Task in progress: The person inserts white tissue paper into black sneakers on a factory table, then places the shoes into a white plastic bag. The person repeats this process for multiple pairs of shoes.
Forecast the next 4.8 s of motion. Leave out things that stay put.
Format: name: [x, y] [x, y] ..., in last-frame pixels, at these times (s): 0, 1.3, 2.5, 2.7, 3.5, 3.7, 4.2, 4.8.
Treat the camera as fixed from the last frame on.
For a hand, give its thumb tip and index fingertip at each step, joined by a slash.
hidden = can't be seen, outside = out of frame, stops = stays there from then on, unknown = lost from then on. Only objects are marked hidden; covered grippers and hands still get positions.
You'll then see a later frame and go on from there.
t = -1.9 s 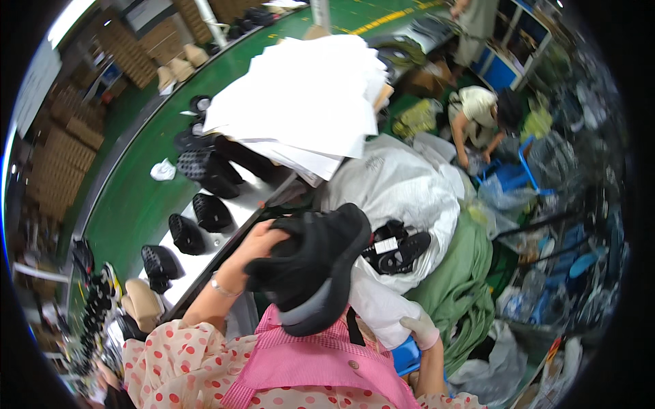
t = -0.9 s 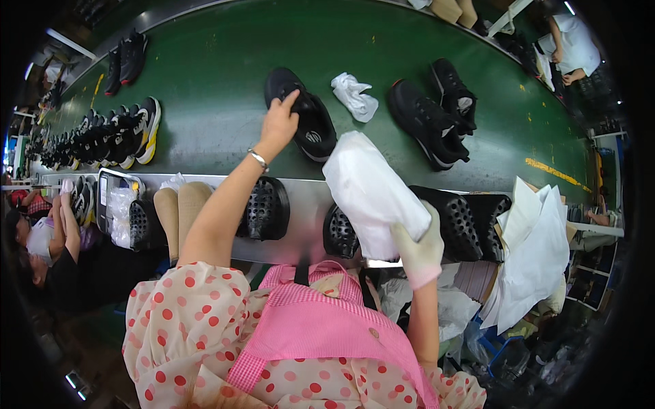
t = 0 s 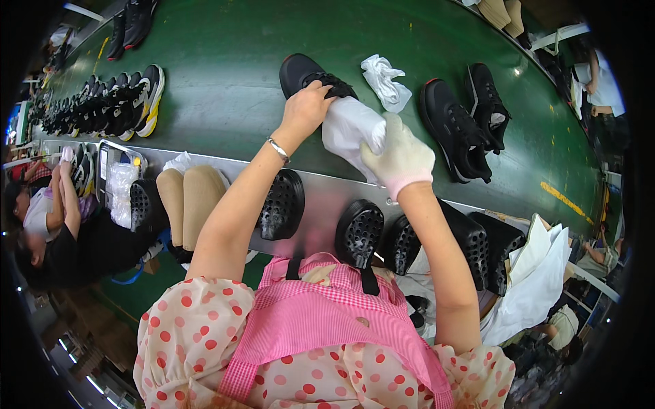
black sneaker with red toe trim: [312, 84] [311, 94] [301, 95] [298, 93] [295, 92] [293, 91] [288, 91] [287, 87]
white tissue paper sheet: [353, 133] [327, 111] [312, 108] [309, 107] [305, 104] [298, 101] [293, 100] [284, 97]
left hand: [334, 98]/[330, 88] [329, 123]/[292, 95] [311, 122]/[286, 105] [306, 122]/[288, 115] [299, 116]/[279, 105] [295, 114]/[276, 103] [292, 116]/[274, 101] [281, 111]/[270, 94]
right hand: [368, 144]/[386, 125] [339, 133]/[355, 108] [322, 116]/[336, 104] [318, 115]/[331, 97] [312, 111]/[329, 101] [307, 109]/[322, 90] [310, 87]/[314, 74] [306, 91]/[312, 75]

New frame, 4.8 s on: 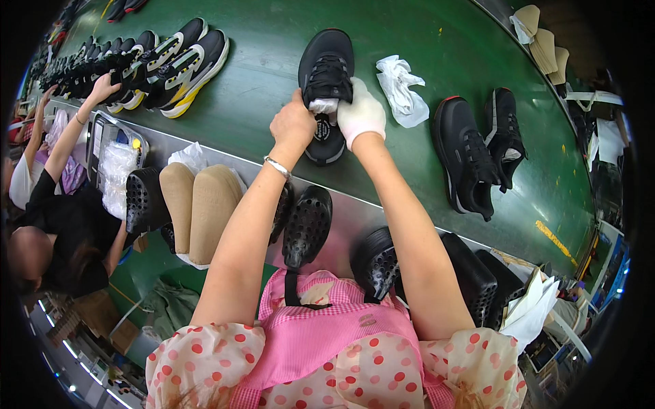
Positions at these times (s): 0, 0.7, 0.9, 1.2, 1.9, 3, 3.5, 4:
crumpled white tissue paper: [402, 91] [402, 91] [402, 91] [402, 91] [397, 112] [266, 37] [385, 155] [280, 176]
black sneaker with red toe trim: [465, 156] [465, 156] [465, 156] [465, 156] [457, 141] [436, 124] stops
black sneaker with white tag: hidden hidden hidden hidden [391, 326] [391, 326] [389, 326] [390, 341]
left hand: [309, 113]/[299, 91] [302, 110]/[295, 103] [296, 103]/[287, 100] [284, 93]/[273, 70] [376, 127]/[375, 115] [279, 38]/[267, 31] [340, 190]/[328, 180] [344, 151]/[331, 142]
right hand: [344, 99]/[352, 81] [321, 107]/[345, 93] [323, 104]/[341, 95] [462, 151]/[465, 147] [472, 162]/[487, 157] [441, 369]/[439, 367] [369, 322]/[373, 322] [388, 348]/[384, 344]

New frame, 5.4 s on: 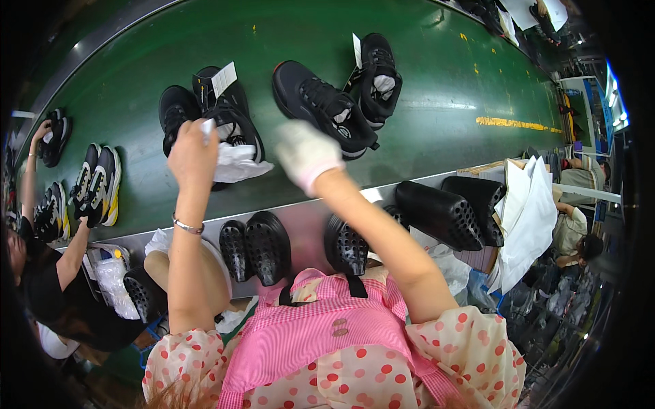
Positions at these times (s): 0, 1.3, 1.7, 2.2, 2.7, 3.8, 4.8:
crumpled white tissue paper: [235, 161] [396, 297] [432, 291] [405, 288] [386, 189] [375, 179] [385, 176]
left hand: [215, 128]/[207, 126] [393, 291]/[421, 264] [421, 291]/[439, 271] [409, 300]/[406, 286] [384, 193]/[385, 184] [375, 180]/[376, 174] [390, 176]/[388, 171]
right hand: [283, 147]/[282, 132] [405, 288]/[389, 256] [436, 310]/[446, 289] [403, 295]/[404, 289] [365, 291]/[364, 287] [336, 282]/[333, 279] [337, 282]/[334, 279]

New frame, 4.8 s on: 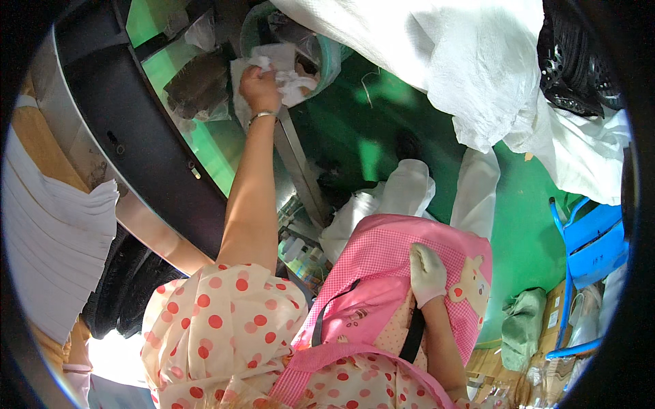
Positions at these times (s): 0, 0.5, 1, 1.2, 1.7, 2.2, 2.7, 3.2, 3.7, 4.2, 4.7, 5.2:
crumpled white tissue paper: [278, 76] [309, 44] [322, 61] [327, 64] [326, 59] hidden hidden hidden hidden hidden hidden hidden
left hand: [276, 66]/[271, 70] [286, 32]/[271, 20] [305, 42]/[296, 38] [307, 38]/[300, 42] [293, 44]/[272, 33] [254, 62]/[251, 60] [318, 33]/[304, 17] [316, 78]/[302, 62] [375, 371]/[397, 359] [247, 374]/[237, 359] [251, 298]/[246, 283] [236, 295]/[223, 289]
right hand: [414, 253]/[414, 246] [412, 253]/[412, 246] [409, 254]/[409, 247] [410, 253]/[409, 247] [410, 252]/[409, 245] [409, 250]/[409, 243] [403, 254]/[403, 246] [417, 238]/[418, 229] [519, 373]/[536, 339] [257, 386]/[256, 369] [168, 358]/[159, 351] [153, 310]/[132, 292]

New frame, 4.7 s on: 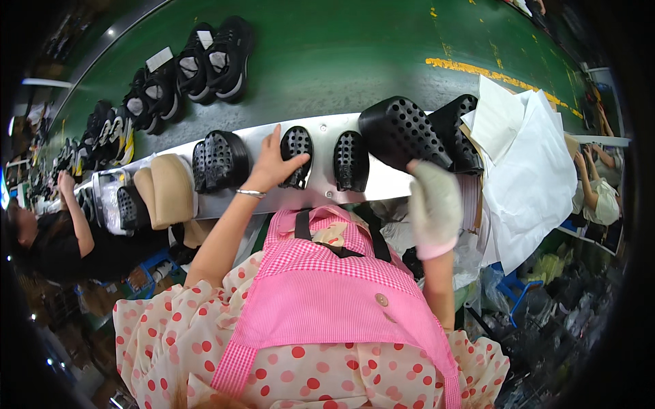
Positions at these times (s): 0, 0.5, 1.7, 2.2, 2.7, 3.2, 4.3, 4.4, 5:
tall stack of black perforated shoe inserts: [403, 135] [400, 137] [392, 195] [409, 269] [411, 260] [412, 260] [418, 262] stops
short stack of black perforated shoe inserts: [296, 156] [303, 150] [321, 164] [321, 164] hidden hidden [309, 155] [326, 167] [401, 242]
short stack of black perforated shoe inserts: [350, 161] [350, 161] [350, 161] [350, 161] hidden hidden [349, 161] [367, 174] [416, 257]
left hand: [304, 159]/[273, 124] [312, 146]/[295, 115] [410, 153]/[394, 137] [418, 250]/[417, 237] [419, 249]/[417, 239] [415, 245]/[416, 234] [304, 141]/[303, 146] [319, 155]/[316, 155] [400, 235]/[386, 214]
right hand: [412, 185]/[415, 167] [415, 146]/[429, 114] [368, 237]/[421, 232] [412, 298]/[422, 285] [416, 277]/[413, 275] [414, 273]/[415, 275] [332, 184]/[358, 151] [349, 199]/[379, 168] [401, 264]/[420, 255]

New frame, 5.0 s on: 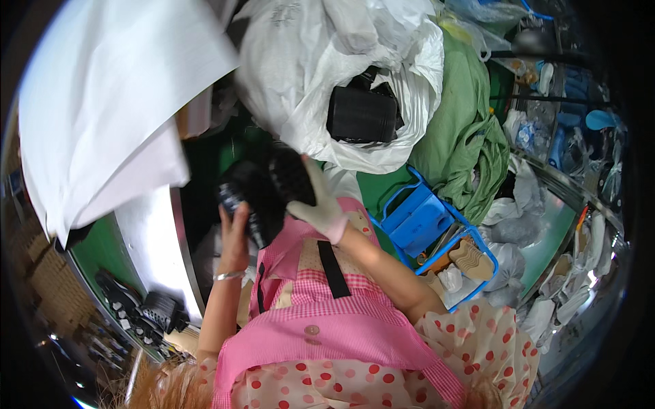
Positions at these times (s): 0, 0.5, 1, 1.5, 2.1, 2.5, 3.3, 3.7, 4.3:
short stack of black perforated shoe inserts: [249, 202] [316, 75] [317, 85] stops
short stack of black perforated shoe inserts: [291, 177] [344, 65] [348, 74] stops
short stack of black perforated shoe inserts: hidden hidden hidden hidden [158, 298] [174, 282] [216, 230] [323, 166] [186, 284]
short stack of black perforated shoe inserts: [164, 310] [164, 310] [164, 310] [164, 310] [158, 294] [161, 287] [254, 225] [380, 168] [196, 286]
left hand: [236, 204]/[227, 190] [328, 84]/[294, 74] [312, 123]/[286, 107] [167, 304]/[151, 313] [164, 286]/[162, 284] [169, 280]/[177, 282] [204, 218]/[210, 217] [315, 153]/[305, 156] [169, 277]/[178, 266]
right hand: [292, 203]/[306, 153] [339, 78]/[357, 54] [353, 108]/[367, 86] [319, 194]/[319, 181] [164, 298]/[148, 267] [165, 282]/[160, 252] [253, 213]/[251, 179] [395, 153]/[365, 145] [198, 256]/[186, 242]

